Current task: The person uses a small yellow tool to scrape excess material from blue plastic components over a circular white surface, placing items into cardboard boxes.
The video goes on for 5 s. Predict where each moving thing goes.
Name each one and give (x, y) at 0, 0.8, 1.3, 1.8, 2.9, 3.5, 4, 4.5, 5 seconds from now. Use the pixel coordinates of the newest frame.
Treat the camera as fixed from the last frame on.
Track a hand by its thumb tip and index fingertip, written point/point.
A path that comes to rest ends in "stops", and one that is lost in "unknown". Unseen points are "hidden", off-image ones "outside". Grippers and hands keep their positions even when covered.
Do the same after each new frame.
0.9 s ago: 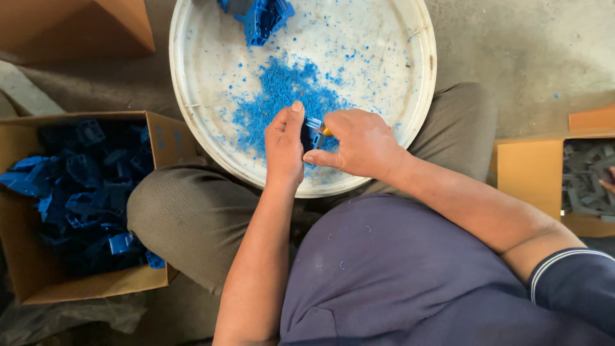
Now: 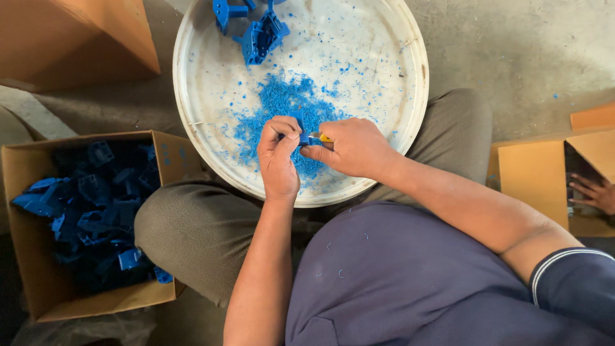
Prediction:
blue plastic component: (304, 139) (294, 154) (294, 150) (294, 152) (303, 147) stops
small yellow scraping knife: (326, 138) (303, 154) (306, 153) (308, 153) (319, 137) (318, 141) (318, 152) stops
left hand: (294, 137)/(291, 138) (275, 117)/(282, 136) (278, 117)/(282, 139) (279, 117)/(284, 138) (293, 117)/(294, 133) (295, 119)/(295, 135) (291, 118)/(292, 134) (286, 114)/(290, 133) (285, 114)/(288, 133)
right hand: (302, 154)/(333, 148) (307, 155)/(303, 147) (307, 156)/(304, 148) (306, 159)/(304, 150) (304, 176)/(322, 140) (305, 179)/(325, 146) (306, 176)/(324, 155) (304, 177)/(324, 151) (302, 176)/(322, 150)

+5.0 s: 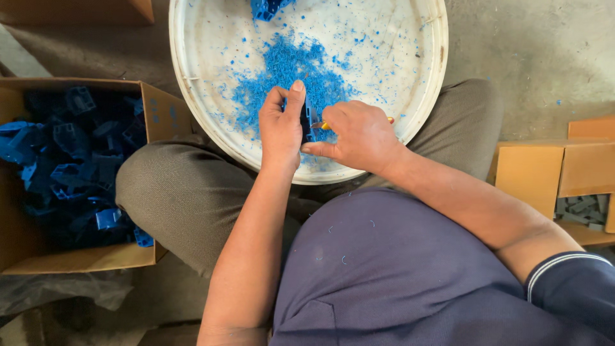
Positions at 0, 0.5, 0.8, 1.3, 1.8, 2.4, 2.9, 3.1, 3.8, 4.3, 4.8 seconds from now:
blue plastic component: (307, 124) (306, 118) (299, 110) (302, 112) (306, 121) (310, 124) (308, 123) (307, 124) (311, 127) (309, 130) (313, 121)
small yellow scraping knife: (326, 126) (327, 134) (331, 118) (330, 127) (326, 119) (329, 137) (325, 106) (321, 105) (336, 109) (337, 118) (342, 121)
left hand: (297, 84)/(297, 106) (284, 85)/(288, 105) (266, 84)/(280, 96) (273, 87)/(285, 104) (287, 83)/(288, 106) (300, 87)/(295, 107) (290, 85)/(295, 100) (292, 87)/(297, 103) (300, 91)/(301, 107) (301, 92)/(300, 109) (296, 89)/(300, 95)
right hand: (307, 153)/(331, 128) (307, 147)/(334, 137) (306, 132)/(329, 129) (310, 134)/(335, 139) (307, 146)/(325, 121) (311, 152)/(334, 145) (321, 99)/(333, 101) (315, 100)/(329, 100) (321, 106)/(337, 104) (322, 116)/(337, 114) (317, 144)/(333, 116)

